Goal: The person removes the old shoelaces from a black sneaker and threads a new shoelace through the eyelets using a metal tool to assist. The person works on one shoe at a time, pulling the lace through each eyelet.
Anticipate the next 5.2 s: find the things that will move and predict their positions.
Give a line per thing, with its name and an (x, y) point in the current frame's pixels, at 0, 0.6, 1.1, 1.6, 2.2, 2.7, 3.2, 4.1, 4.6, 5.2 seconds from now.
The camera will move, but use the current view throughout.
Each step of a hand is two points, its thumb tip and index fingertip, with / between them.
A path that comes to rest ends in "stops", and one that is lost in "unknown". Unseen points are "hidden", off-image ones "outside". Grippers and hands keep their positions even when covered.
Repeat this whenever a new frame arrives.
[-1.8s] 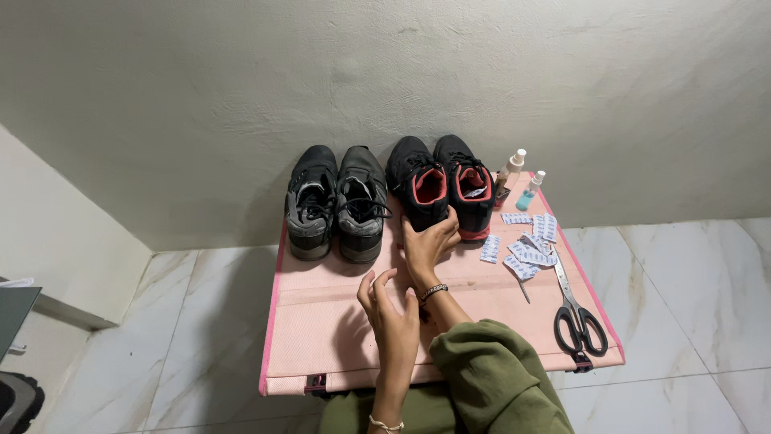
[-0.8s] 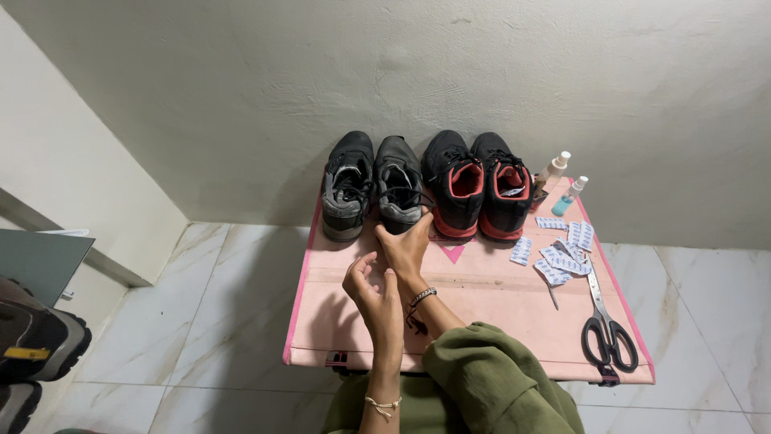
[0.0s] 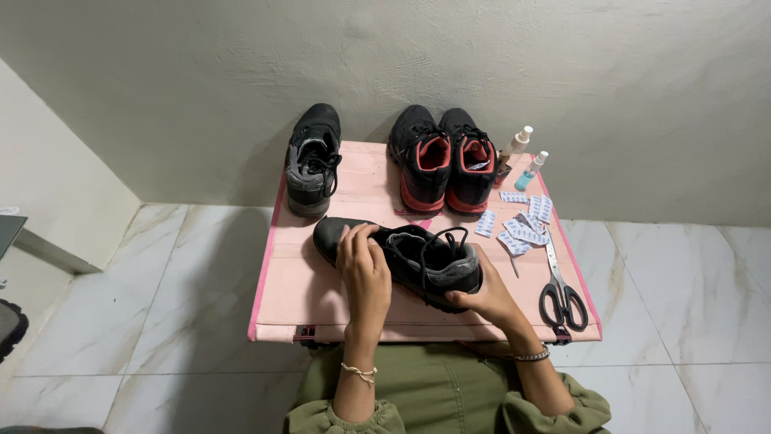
black and grey sneaker: (400, 258) (404, 258) (415, 252) (430, 263) (427, 264) (402, 248) stops
black shoelace: (436, 247) (448, 241) (439, 230) (438, 226) (438, 227) (397, 206) stops
left hand: (370, 240)/(378, 228) (400, 289)/(390, 235) (429, 291)/(388, 236) (456, 293)/(402, 252) (447, 291)/(405, 241) (425, 266)/(372, 231) stops
right hand: (444, 294)/(452, 246) (472, 265)/(471, 221) (474, 209)/(462, 195) (457, 204)/(454, 192) (465, 200)/(454, 188) (428, 199)/(414, 188) (437, 197)/(451, 193) (425, 195)/(446, 168) stops

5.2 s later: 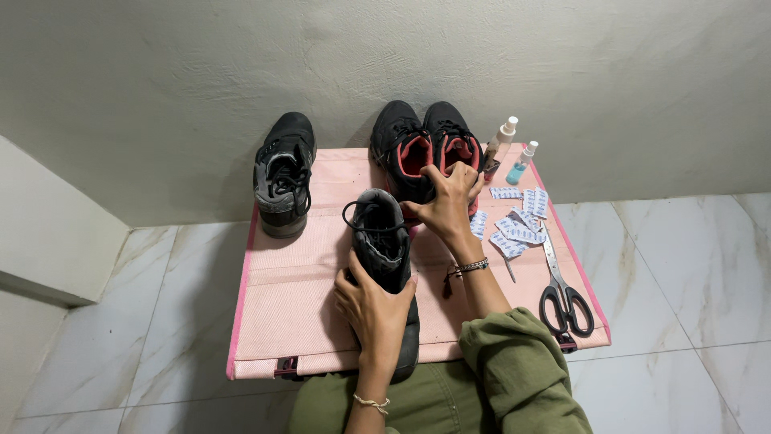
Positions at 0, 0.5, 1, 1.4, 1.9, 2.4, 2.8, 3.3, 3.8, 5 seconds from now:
black shoelace: (371, 225) (373, 226) (373, 225) (376, 227) (382, 217) (393, 213) (428, 231) (388, 271) (411, 273) (409, 235)
left hand: (414, 279)/(349, 252) (414, 278)/(352, 252) (414, 279)/(351, 251) (419, 282)/(353, 253) (416, 274)/(365, 249) (370, 251)/(360, 225) (399, 259)/(402, 274) (357, 272)/(375, 284) (371, 281)/(372, 256) (373, 256)/(372, 249)
right hand: (403, 204)/(421, 176) (408, 204)/(426, 176) (407, 207)/(427, 171) (405, 223)/(404, 209) (402, 222)/(402, 207) (412, 210)/(413, 207) (484, 192)/(476, 190) (401, 282)/(388, 275) (448, 270)/(446, 271) (439, 242)/(433, 227)

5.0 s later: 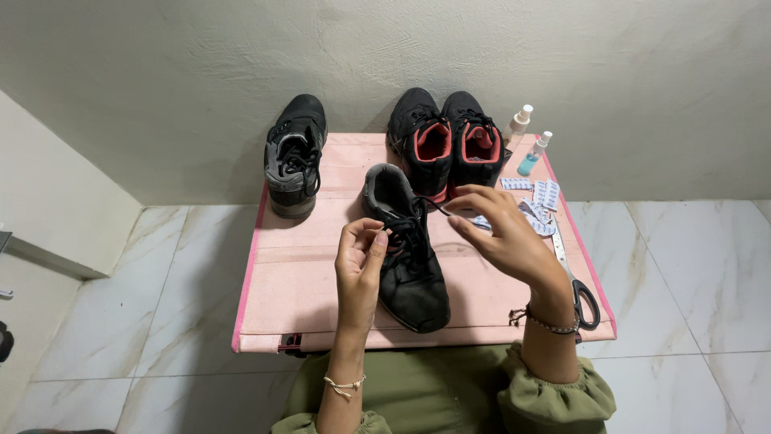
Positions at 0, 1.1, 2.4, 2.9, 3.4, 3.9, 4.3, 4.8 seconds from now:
black shoelace: (418, 215) (406, 234) (414, 211) (428, 221) (401, 225) (413, 226) (403, 227) (429, 231)
left hand: (381, 233)/(380, 227) (403, 242)/(401, 237) (334, 233)/(331, 229) (354, 234)/(369, 224) (410, 257)/(372, 211) (404, 240)/(429, 246) (367, 229)/(388, 241) (341, 227)/(365, 227)
right hand: (447, 222)/(442, 208) (403, 246)/(404, 228) (506, 167)/(498, 185) (462, 205)/(468, 175) (411, 219)/(393, 212) (421, 223)/(394, 222) (402, 238)/(389, 216) (402, 264)/(380, 259)

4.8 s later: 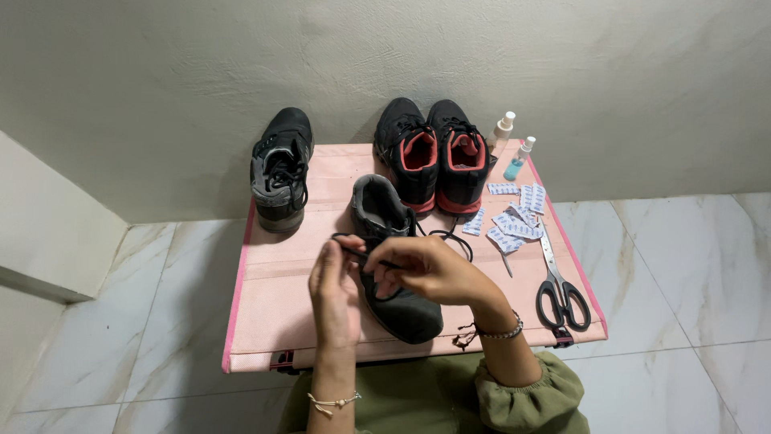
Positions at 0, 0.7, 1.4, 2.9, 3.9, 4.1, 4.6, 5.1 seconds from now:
black shoelace: (416, 244) (445, 247) stops
left hand: (328, 243)/(353, 242) (359, 247)/(377, 254) (379, 255)/(391, 255) (378, 295)/(390, 281) (382, 304)/(378, 317) (380, 303)/(384, 310) (364, 312)/(369, 308) (375, 313)/(375, 315)
right hand: (390, 278)/(368, 275) (449, 216)/(435, 218) (493, 190)/(467, 194) (397, 304)/(399, 302) (388, 315)/(390, 320) (381, 321)/(385, 316) (397, 291)/(385, 285) (404, 298)/(385, 290)

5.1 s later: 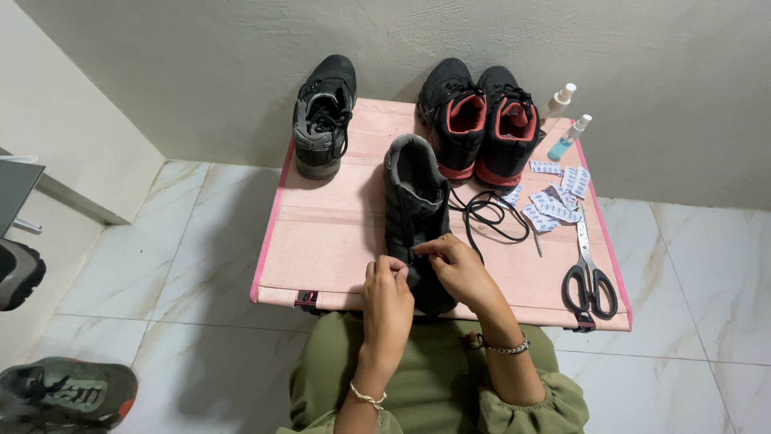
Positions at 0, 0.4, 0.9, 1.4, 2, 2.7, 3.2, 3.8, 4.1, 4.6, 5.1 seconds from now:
black and grey sneaker: (418, 222) (417, 222) (415, 226) (418, 227) (411, 234) (423, 240) stops
black shoelace: (487, 218) (488, 219) (488, 220) (493, 219) (499, 222) (531, 255) stops
left hand: (402, 268)/(401, 270) (403, 270)/(405, 269) (393, 270)/(386, 277) (397, 275)/(391, 282) (384, 266)/(379, 269) (379, 233)/(371, 237) (374, 235)/(366, 239) (372, 229)/(366, 234) (372, 224)/(366, 231) (377, 223)/(370, 227) (367, 223)/(372, 228)
right hand: (433, 258)/(414, 248) (439, 260)/(410, 253) (420, 272)/(405, 256) (413, 246)/(398, 232) (404, 243)/(401, 235) (409, 228)/(414, 224) (400, 231)/(399, 215) (398, 218)/(402, 212) stops

